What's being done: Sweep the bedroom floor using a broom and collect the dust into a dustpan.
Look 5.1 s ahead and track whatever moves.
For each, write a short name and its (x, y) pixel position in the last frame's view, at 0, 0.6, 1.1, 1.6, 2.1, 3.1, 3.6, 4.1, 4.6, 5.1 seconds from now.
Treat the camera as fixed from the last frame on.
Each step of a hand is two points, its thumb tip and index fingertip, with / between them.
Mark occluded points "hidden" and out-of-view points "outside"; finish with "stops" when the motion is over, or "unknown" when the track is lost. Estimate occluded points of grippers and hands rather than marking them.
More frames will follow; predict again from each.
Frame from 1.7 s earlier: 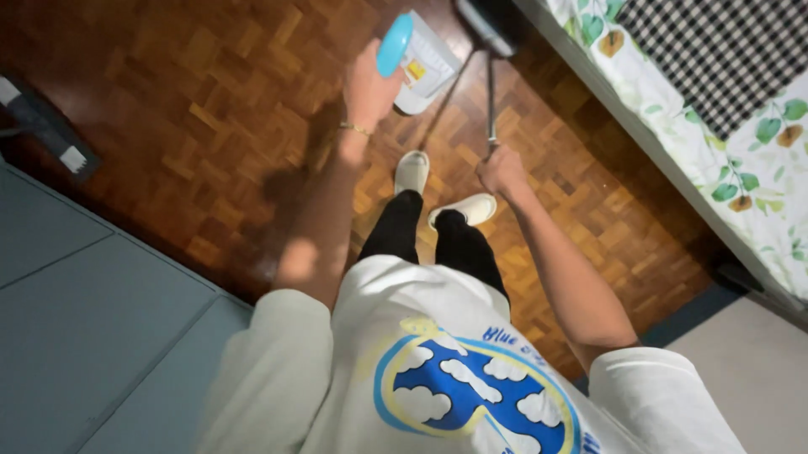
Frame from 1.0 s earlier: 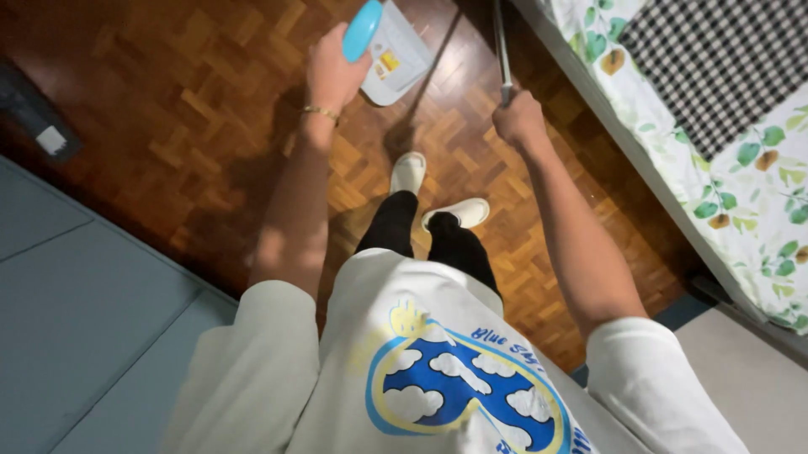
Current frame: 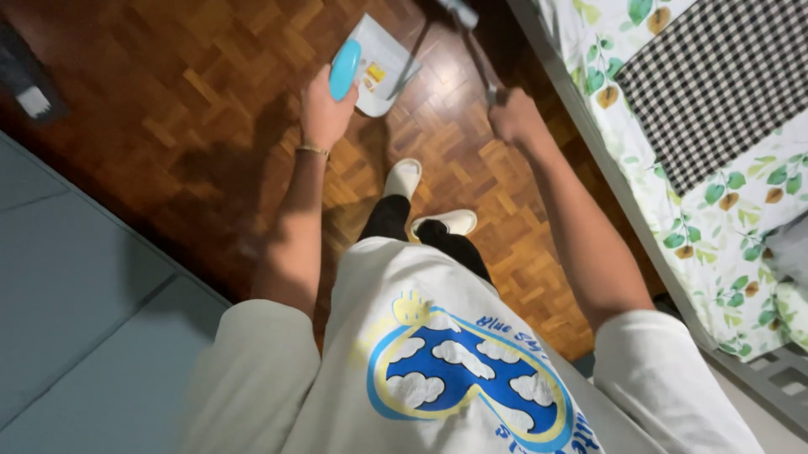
white dustpan with blue handle: (371, 68) (368, 67) (367, 53) (365, 56) (343, 62) (317, 55) (305, 31) (302, 23) stops
long-handled grey broom: (475, 50) (423, 95) (460, 28) (431, 19) (412, 44) (381, 64) outside (370, 25) outside (374, 23)
left hand: (354, 86)/(344, 81) (358, 72)/(348, 68) (347, 93)/(325, 85) (346, 78)/(328, 69) (328, 77)/(318, 73) (317, 69)/(306, 62) (309, 46)/(296, 44) (306, 32)/(297, 28) (311, 36)/(302, 29) (315, 38)/(302, 30)
right hand: (498, 111)/(492, 111) (463, 158)/(461, 157) (528, 84)/(521, 76) (471, 89)/(473, 89) (491, 77)/(487, 84) (420, 111)/(436, 109) (453, 26)/(456, 19) (421, 81)/(420, 84) (441, 34)/(447, 23) (421, 72)/(427, 63)

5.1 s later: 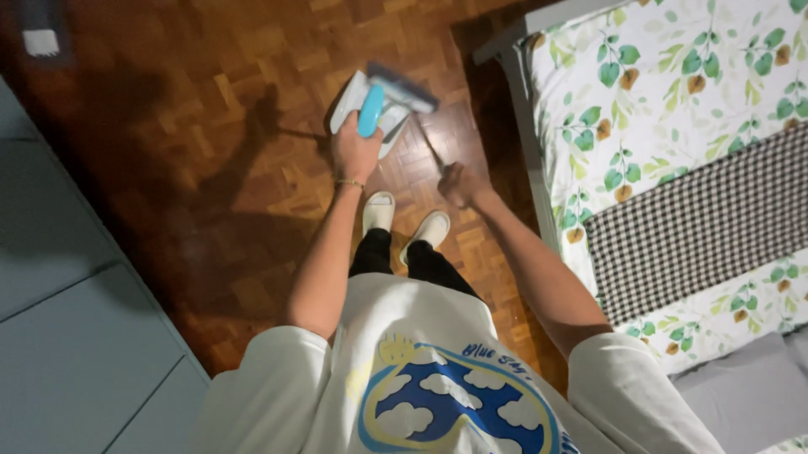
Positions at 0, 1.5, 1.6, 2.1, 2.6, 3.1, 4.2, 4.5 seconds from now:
white dustpan with blue handle: (376, 116) (400, 73) (400, 74) (404, 74) (433, 30) (422, 10) outside outside
long-handled grey broom: (423, 132) (425, 131) (432, 127) (485, 39) (484, 28) (473, 18) outside outside
left hand: (378, 133)/(369, 121) (401, 77)/(395, 71) (401, 80)/(395, 73) (397, 74)/(395, 69) (430, 46)/(420, 29) (405, 1)/outside outside outside
right hand: (448, 182)/(453, 175) (451, 187)/(450, 185) (459, 173)/(457, 164) (500, 98)/(494, 96) (489, 104)/(490, 110) (527, 52)/(517, 56) (479, 41)/(479, 48) (509, 11)/(516, 7)

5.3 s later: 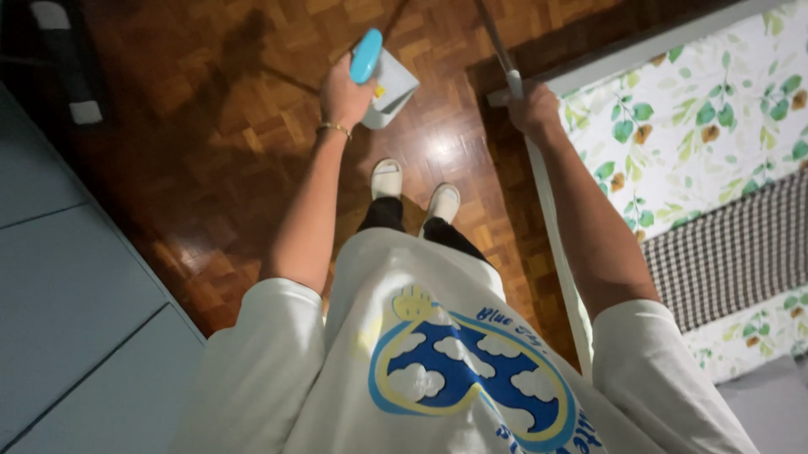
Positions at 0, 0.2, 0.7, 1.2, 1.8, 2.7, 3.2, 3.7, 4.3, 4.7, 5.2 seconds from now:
white dustpan with blue handle: (381, 83) (375, 80) (372, 79) (374, 80) (372, 78) (375, 73) (372, 80) (381, 77) (378, 72) (369, 42) (353, 33)
long-handled grey broom: (496, 40) (480, 42) (417, 88) (449, 50) (447, 57) (447, 64) (466, 34) (449, 60) (455, 43) outside (418, 67)
left hand: (372, 75)/(366, 52) (361, 76)/(359, 59) (363, 72)/(358, 48) (360, 74)/(356, 64) (361, 73)/(356, 50) (367, 83)/(356, 73) (356, 83)/(348, 68) (358, 83)/(352, 71) (358, 88)/(352, 76) (360, 61)/(352, 49) (342, 39)/(337, 26)
right hand: (511, 100)/(520, 96) (496, 96)/(508, 94) (459, 144)/(473, 136) (515, 92)/(519, 94) (500, 120)/(500, 112) (499, 122)/(507, 131) (534, 81)/(533, 89) (505, 122)/(504, 121) (525, 78)/(515, 89) (520, 66)/(519, 68) (472, 131)/(471, 132)

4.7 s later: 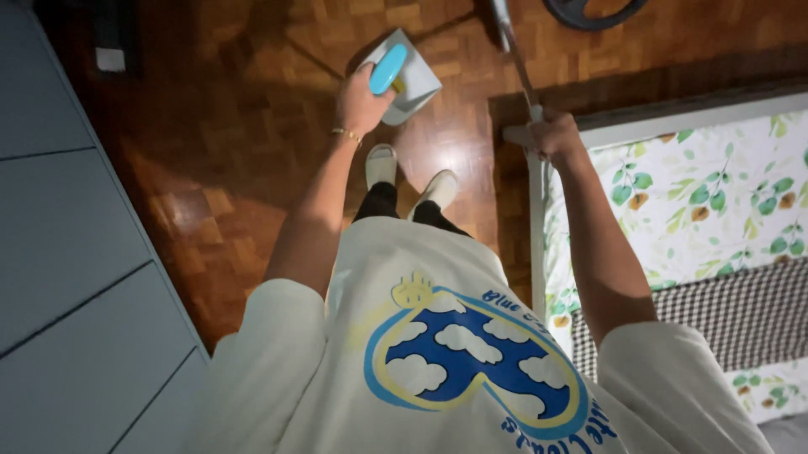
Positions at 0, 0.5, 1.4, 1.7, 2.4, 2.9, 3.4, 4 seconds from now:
white dustpan with blue handle: (400, 78) (387, 68) (494, 56) (521, 57) (520, 29) outside outside outside
long-handled grey broom: (518, 61) (441, 104) (619, 100) (610, 102) (565, 70) (605, 53) (529, 25) outside
left hand: (389, 93)/(383, 81) (376, 71)/(374, 58) (485, 74)/(490, 64) (512, 70)/(511, 58) (502, 36)/(506, 22) outside outside outside
right hand: (534, 128)/(533, 129) (478, 175)/(477, 175) (617, 160)/(610, 162) (604, 150)/(601, 154) (608, 145)/(601, 139) (617, 112)/(616, 117) (530, 94)/(534, 114) (572, 58)/(564, 65)

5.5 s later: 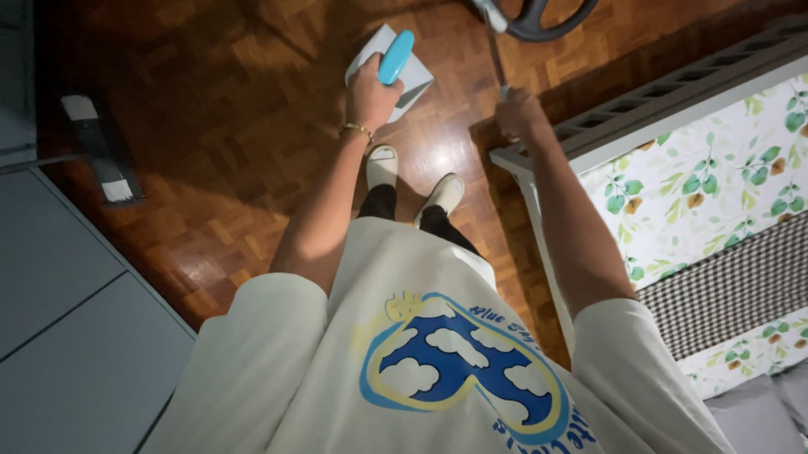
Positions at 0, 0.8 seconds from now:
long-handled grey broom: (494, 48) (451, 103)
right hand: (506, 110)/(508, 113) (503, 148)/(496, 151)

